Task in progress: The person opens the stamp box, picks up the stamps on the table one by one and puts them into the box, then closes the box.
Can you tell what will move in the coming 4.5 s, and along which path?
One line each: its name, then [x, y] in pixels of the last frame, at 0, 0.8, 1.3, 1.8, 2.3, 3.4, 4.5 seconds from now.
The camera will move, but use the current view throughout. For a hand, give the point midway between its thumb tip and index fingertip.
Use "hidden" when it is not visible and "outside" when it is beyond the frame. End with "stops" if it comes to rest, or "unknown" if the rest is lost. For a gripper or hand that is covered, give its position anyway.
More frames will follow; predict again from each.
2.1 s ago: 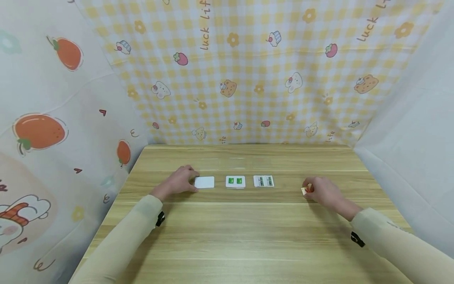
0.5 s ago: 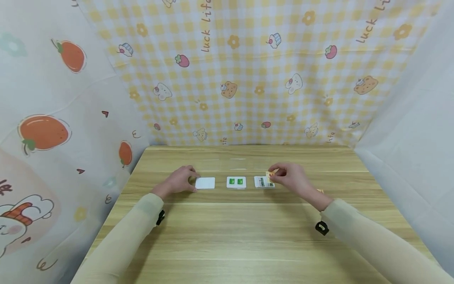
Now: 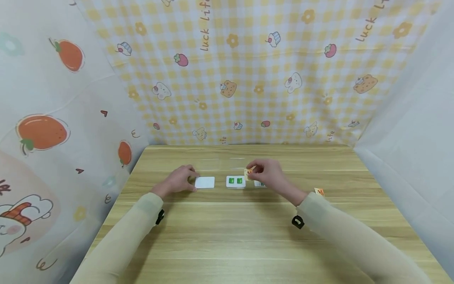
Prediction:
orange and yellow stamp: [249, 174] [215, 175] [211, 177] [210, 179] stops
right hand: [245, 173] [211, 175] [205, 178] [205, 180] [207, 181] [208, 175] [255, 179]

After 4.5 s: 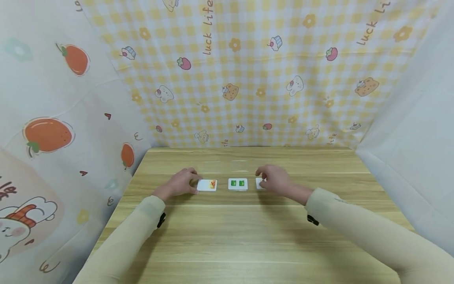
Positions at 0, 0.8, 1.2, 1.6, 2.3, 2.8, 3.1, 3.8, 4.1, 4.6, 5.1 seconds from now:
orange and yellow stamp: [322, 195] [322, 195] [322, 195] [323, 193] [324, 192] [323, 194] [323, 193] [318, 193] [311, 188] [298, 182] [285, 178]
right hand: [257, 181] [297, 182] [312, 187] [315, 194] [317, 195] [320, 196] [320, 196] [315, 193] [308, 187] [295, 182] [282, 179]

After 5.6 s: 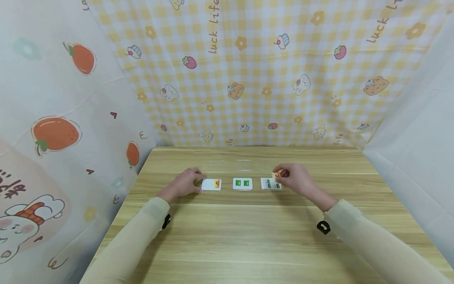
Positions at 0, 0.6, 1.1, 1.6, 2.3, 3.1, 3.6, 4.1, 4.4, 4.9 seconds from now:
orange and yellow stamp: [277, 176] [253, 174] [230, 178] [213, 179] [208, 183] stops
left hand: [202, 186] [202, 186] [202, 186] [202, 185] [201, 185] [202, 185] [202, 185] [202, 185] [202, 182] [204, 166]
right hand: [273, 177] [248, 175] [226, 177] [210, 178] [204, 181] [205, 183] [205, 180] [214, 167] [219, 162] [220, 164]

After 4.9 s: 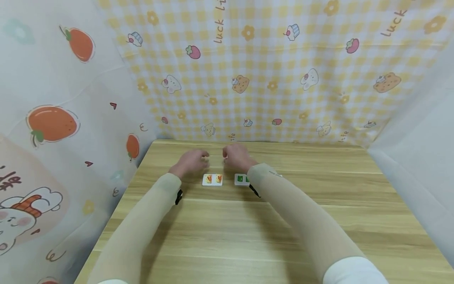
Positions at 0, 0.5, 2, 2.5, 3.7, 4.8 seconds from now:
clear plastic box lid: [216, 161] [216, 161] [217, 162] [215, 170] [213, 178] [212, 179]
left hand: [206, 161] [210, 163] [210, 168] [207, 176] [203, 183] [201, 184]
right hand: [222, 160] [220, 163] [220, 167] [217, 175] [213, 180] [212, 181]

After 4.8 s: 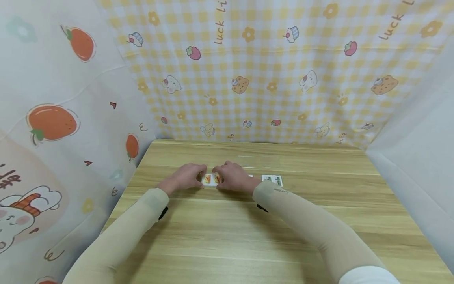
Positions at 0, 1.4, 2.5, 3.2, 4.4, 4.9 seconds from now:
left hand: [200, 184] [205, 180] [235, 159] [238, 163] [237, 165] [237, 169]
right hand: [212, 181] [213, 182] [247, 163] [249, 166] [246, 167] [246, 173]

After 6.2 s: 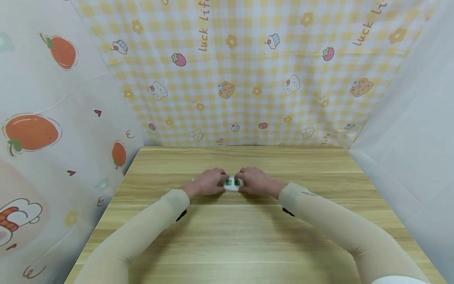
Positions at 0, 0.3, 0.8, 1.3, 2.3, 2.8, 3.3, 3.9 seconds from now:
left hand: [225, 185] [226, 185] [226, 186] [226, 186] [233, 171] [246, 163] [251, 164] [251, 167]
right hand: [234, 186] [235, 187] [235, 187] [235, 187] [244, 176] [258, 166] stops

